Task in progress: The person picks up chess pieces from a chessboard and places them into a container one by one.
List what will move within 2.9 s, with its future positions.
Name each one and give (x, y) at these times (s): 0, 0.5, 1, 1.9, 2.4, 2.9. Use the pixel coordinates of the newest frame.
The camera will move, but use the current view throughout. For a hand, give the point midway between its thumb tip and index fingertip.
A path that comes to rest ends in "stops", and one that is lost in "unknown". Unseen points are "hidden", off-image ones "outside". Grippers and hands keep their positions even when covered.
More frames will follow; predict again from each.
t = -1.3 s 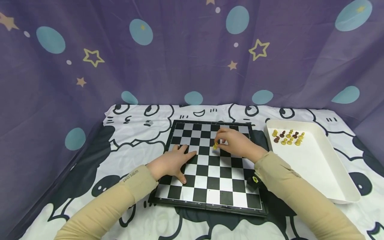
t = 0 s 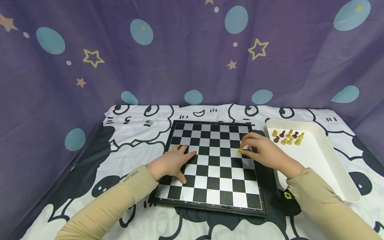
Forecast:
small yellow chess piece: (240, 152) (258, 143) (286, 130) (308, 136) (305, 141) (306, 142)
right hand: (237, 152) (256, 143) (285, 130) (305, 135) (303, 140) (303, 141)

